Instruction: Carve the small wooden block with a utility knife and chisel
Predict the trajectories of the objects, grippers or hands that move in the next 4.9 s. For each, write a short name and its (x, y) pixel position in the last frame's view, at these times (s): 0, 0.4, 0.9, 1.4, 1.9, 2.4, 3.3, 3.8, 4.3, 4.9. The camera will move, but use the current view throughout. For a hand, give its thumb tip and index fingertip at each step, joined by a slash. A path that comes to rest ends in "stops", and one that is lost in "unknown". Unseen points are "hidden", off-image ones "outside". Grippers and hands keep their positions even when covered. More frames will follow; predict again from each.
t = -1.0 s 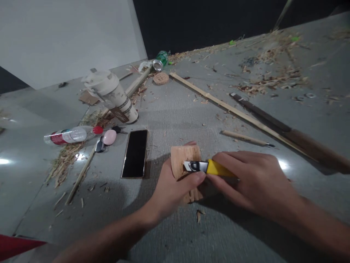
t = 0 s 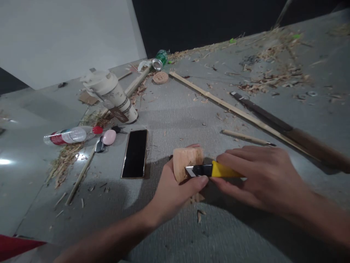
yellow utility knife: (217, 170) (216, 170) (211, 170) (208, 172) (207, 171) (211, 168) (211, 165) (209, 168) (221, 148) (211, 167)
left hand: (211, 178)/(200, 149) (212, 178)/(202, 150) (203, 169)/(194, 149) (199, 168)/(191, 151) (200, 166)/(196, 165) (203, 165)/(194, 164) (209, 171)/(198, 167) (206, 168)/(198, 167) (202, 164)/(197, 163) (208, 173)/(192, 144)
right hand: (213, 177)/(226, 175) (213, 175)/(223, 174) (205, 177)/(220, 179) (202, 177)/(217, 182) (201, 177)/(215, 182) (206, 174)/(218, 176) (207, 170)/(219, 174) (202, 170)/(216, 175) (213, 150)/(229, 162) (210, 172)/(218, 174)

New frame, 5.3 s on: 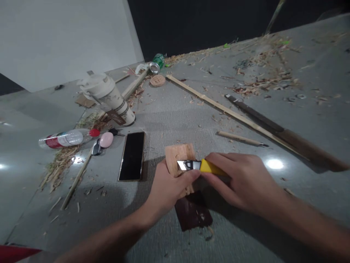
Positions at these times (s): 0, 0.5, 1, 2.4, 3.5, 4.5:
small wooden block: (182, 169) (181, 172) (182, 173) (183, 174) (182, 172) (166, 171)
yellow utility knife: (206, 167) (204, 168) (205, 165) (206, 165) (208, 159) (203, 145)
left hand: (201, 169)/(190, 166) (197, 167)/(193, 165) (196, 165)/(191, 165) (202, 173)/(197, 159) (194, 176)/(192, 157) (176, 177)/(181, 163)
right hand: (203, 171)/(213, 174) (199, 173)/(210, 175) (202, 169)/(213, 169) (202, 170)/(209, 169) (204, 164)/(212, 164) (196, 154)/(200, 141)

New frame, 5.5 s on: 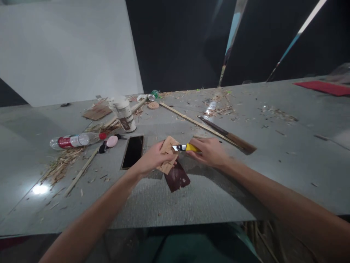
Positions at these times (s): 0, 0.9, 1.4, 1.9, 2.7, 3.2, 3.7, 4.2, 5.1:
small wooden block: (168, 153) (170, 166) (171, 157) (171, 160) (171, 160) stops
yellow utility knife: (190, 148) (202, 137) (190, 154) (188, 155) (187, 154) (186, 153) (185, 154) (188, 150) (187, 155)
left hand: (179, 157)/(176, 150) (181, 171)/(180, 162) (181, 163)/(177, 153) (185, 164)/(182, 153) (185, 157)/(180, 154) stops
right hand: (186, 151)/(192, 151) (196, 143)/(202, 140) (186, 158)/(192, 156) (185, 160)/(189, 157) (183, 160)/(191, 158) (182, 159)/(190, 157) (182, 158)/(189, 157) (185, 155)/(192, 152) (183, 159)/(191, 162)

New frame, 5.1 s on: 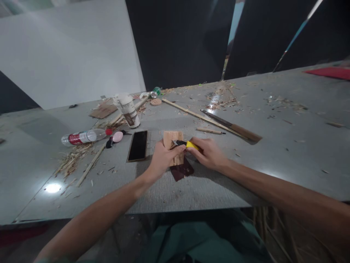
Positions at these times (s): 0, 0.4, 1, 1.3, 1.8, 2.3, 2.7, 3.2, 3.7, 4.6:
yellow utility knife: (190, 145) (190, 144) (190, 144) (191, 142) (194, 143) (189, 144) (198, 142) (209, 138) stops
left hand: (186, 145)/(180, 144) (185, 143)/(181, 144) (186, 144)/(179, 148) (186, 145)/(179, 147) (188, 146)/(184, 147) (185, 143)/(180, 143) (183, 142)/(179, 143) (177, 142)/(176, 135) (179, 144)/(178, 135) (179, 141)/(178, 138)
right hand: (186, 148)/(194, 152) (186, 148)/(192, 148) (187, 148)/(194, 146) (190, 147)/(195, 145) (191, 147)/(196, 144) (186, 148)/(192, 147) (192, 145)/(197, 143) (204, 129)/(204, 122) (204, 128)/(204, 122) (197, 132)/(204, 132)

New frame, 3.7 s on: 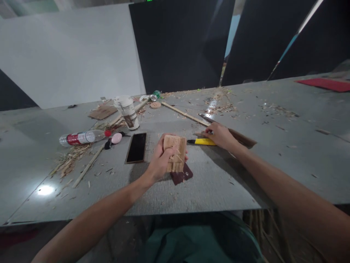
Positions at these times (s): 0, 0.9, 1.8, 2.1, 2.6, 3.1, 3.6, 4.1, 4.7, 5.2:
thin wooden-handled chisel: (208, 133) (198, 137) (190, 145) (189, 147) (189, 147) (189, 148) (187, 148) (185, 148) (189, 148) (189, 148)
left hand: (178, 147)/(177, 138) (177, 144)/(177, 141) (175, 146)/(172, 141) (176, 149)/(172, 141) (178, 150)/(172, 136) (179, 150)/(172, 135) (181, 152)/(181, 140) (181, 151)/(181, 145) (181, 152)/(181, 143) (180, 152)/(179, 141)
right hand: (202, 131)/(202, 126) (195, 136)/(202, 135) (190, 144)/(193, 152) (189, 146)/(193, 155) (188, 147)/(191, 155) (187, 147)/(192, 156) (186, 147)/(191, 157) (185, 147)/(191, 157) (187, 150)/(189, 155) (188, 151)/(190, 156)

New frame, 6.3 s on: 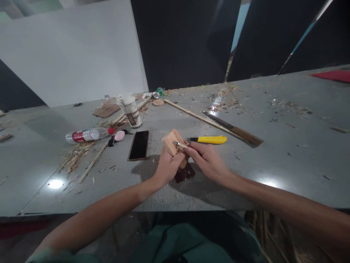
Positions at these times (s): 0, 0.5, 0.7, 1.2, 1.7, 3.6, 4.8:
small wooden block: (176, 147) (174, 145) (174, 144) (177, 151) (177, 151) (169, 155) (169, 151)
thin wooden-handled chisel: (186, 148) (186, 146) (186, 145) (188, 146) (189, 146) (183, 142) (187, 141)
right hand: (185, 147)/(195, 158) (187, 144)/(194, 158) (187, 143)/(196, 156) (189, 148)/(194, 155) (190, 148)/(196, 155) (177, 141)/(183, 154) (181, 142)/(186, 153)

